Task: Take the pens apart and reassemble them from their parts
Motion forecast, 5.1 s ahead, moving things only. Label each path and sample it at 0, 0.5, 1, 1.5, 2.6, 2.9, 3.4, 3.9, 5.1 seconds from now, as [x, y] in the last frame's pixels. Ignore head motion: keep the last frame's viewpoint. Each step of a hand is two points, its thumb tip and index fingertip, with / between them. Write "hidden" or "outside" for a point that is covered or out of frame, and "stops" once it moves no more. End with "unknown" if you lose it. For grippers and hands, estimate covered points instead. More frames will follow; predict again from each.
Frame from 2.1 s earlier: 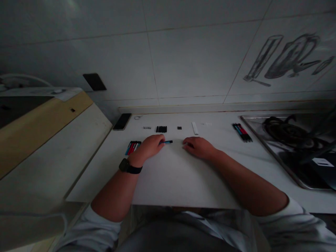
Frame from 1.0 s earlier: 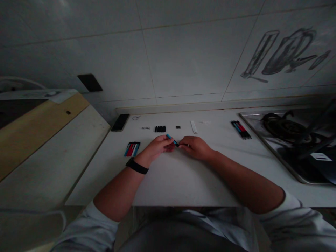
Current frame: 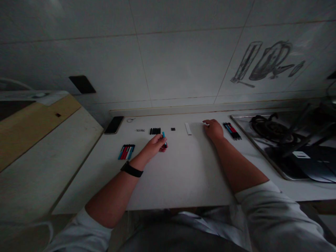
blue pen barrel with black clip: [165, 139] [166, 138] [169, 141] [173, 144] [180, 148] [179, 155] [180, 154] stops
left hand: [168, 138]/[165, 142] [169, 138]/[168, 140] [171, 145]/[170, 147] [174, 149]/[176, 146] [168, 142]/[168, 140] [162, 140]/[163, 135] [147, 136]/[144, 129] [147, 133]/[147, 133] [156, 131]/[155, 132]
right hand: [205, 126]/[203, 122] [208, 120]/[208, 120] [182, 135]/[181, 134] [177, 142]/[178, 143] [181, 150]/[179, 149] [180, 157]/[178, 156] [177, 147]/[177, 151] [173, 136]/[169, 134] [168, 131]/[166, 130]

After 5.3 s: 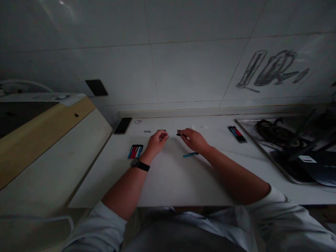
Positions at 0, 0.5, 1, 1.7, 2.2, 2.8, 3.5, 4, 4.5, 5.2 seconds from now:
left hand: [167, 136]/[167, 135] [176, 140]/[174, 138] [176, 138]/[175, 140] [175, 140]/[175, 140] [174, 139]/[174, 138] [174, 139]/[174, 139] [178, 145]/[177, 138] [173, 140]/[174, 142] [174, 140]/[174, 142] [176, 142]/[176, 140]
right hand: [181, 136]/[178, 133] [186, 139]/[182, 137] [183, 139]/[182, 138] [183, 141]/[182, 136] [184, 140]/[183, 140] [184, 141]/[182, 139] [183, 141]/[181, 141] [186, 134]/[183, 131] stops

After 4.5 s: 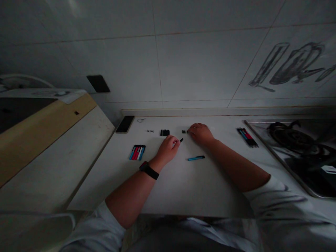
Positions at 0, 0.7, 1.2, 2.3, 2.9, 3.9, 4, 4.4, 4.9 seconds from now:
black pen grip section: [180, 141] [182, 142] [183, 142] [183, 143] [183, 144] [185, 146] [185, 146] stops
thin white ink refill: hidden hidden hidden hidden [203, 138] [192, 145] [192, 145] [191, 148] hidden
left hand: [179, 142]/[178, 144] [180, 144]/[180, 142] [182, 145]/[182, 143] [183, 146]/[184, 144] [183, 147]/[184, 145] [184, 147]/[185, 146] [184, 149]/[185, 147] [185, 150]/[186, 149] [187, 152]/[188, 150]
right hand: [191, 133]/[187, 132] [192, 136]/[189, 134] [188, 141]/[189, 140] [208, 134]/[204, 132] [206, 140]/[203, 141] [194, 146]/[189, 140] [193, 146]/[188, 141] [191, 145]/[186, 142] [192, 145]/[185, 142]

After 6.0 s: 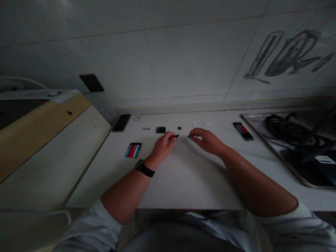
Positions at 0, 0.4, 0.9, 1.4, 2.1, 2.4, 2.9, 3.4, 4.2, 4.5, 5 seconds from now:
blue pen barrel with black clip: [194, 136] [197, 132] [189, 139] [187, 141] [189, 138] [189, 139] [192, 136] [192, 136] stops
left hand: [175, 139]/[176, 137] [175, 139]/[176, 138] [176, 141]/[177, 140] [176, 139]/[176, 146] [178, 142]/[176, 137] [177, 141]/[176, 141] [178, 141]/[177, 139] [176, 137]/[176, 140] [177, 140]/[177, 140] [177, 141]/[177, 140] [177, 144]/[176, 144]
right hand: [192, 138]/[189, 138] [195, 133]/[192, 133] [189, 140]/[187, 140] [187, 141]/[185, 142] [189, 139]/[187, 139] [189, 139]/[187, 139] [190, 137]/[190, 128] [189, 138]/[189, 130] [189, 138]/[189, 132] [190, 138]/[188, 138] [188, 140]/[188, 141]

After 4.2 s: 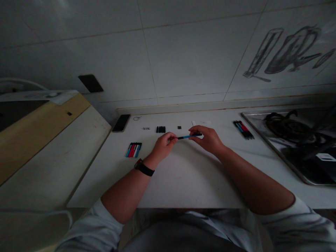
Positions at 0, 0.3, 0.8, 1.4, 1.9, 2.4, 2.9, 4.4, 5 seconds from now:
blue pen barrel with black clip: [191, 136] [191, 137] [190, 138] [190, 138] [190, 138] [189, 134] [228, 112] hidden hidden
black pen grip section: [180, 138] [179, 139] [179, 141] [180, 140] [179, 140] [184, 143] [220, 121] hidden hidden
left hand: [177, 139]/[177, 139] [177, 141]/[177, 139] [177, 143]/[176, 143] [178, 142]/[178, 143] [178, 143]/[178, 143] [184, 149]/[182, 150] [181, 142]/[183, 147] [182, 145]/[183, 149] [182, 147]/[184, 150]
right hand: [189, 137]/[189, 131] [190, 137]/[188, 137] [188, 140]/[188, 140] [190, 138]/[188, 138] [188, 139]/[189, 139] [190, 132]/[191, 126] [230, 109]/[236, 104] [237, 122]/[237, 122] [231, 112]/[230, 113]

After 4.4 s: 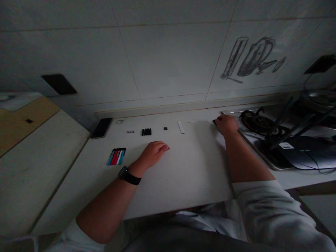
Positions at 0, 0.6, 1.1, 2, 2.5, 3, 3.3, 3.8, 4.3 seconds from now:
blue pen barrel with black clip: [122, 156] [122, 156] [126, 155] [132, 154] [161, 147] [161, 141] [158, 140] [159, 142] [161, 145]
left hand: [168, 147]/[169, 151] [169, 149]/[170, 151] [145, 135]/[147, 135] [135, 154]/[131, 154] [160, 150]/[160, 147] [164, 143]/[163, 141] [160, 138]/[159, 140] [162, 142]/[161, 143] [164, 143]/[161, 146]
right hand: [218, 120]/[218, 120] [212, 111]/[211, 112] [169, 148]/[172, 151] [171, 149]/[171, 151] [169, 149]/[167, 144] [168, 148]/[168, 148] [169, 146]/[167, 149] [185, 126]/[183, 126] [196, 125]/[195, 119]

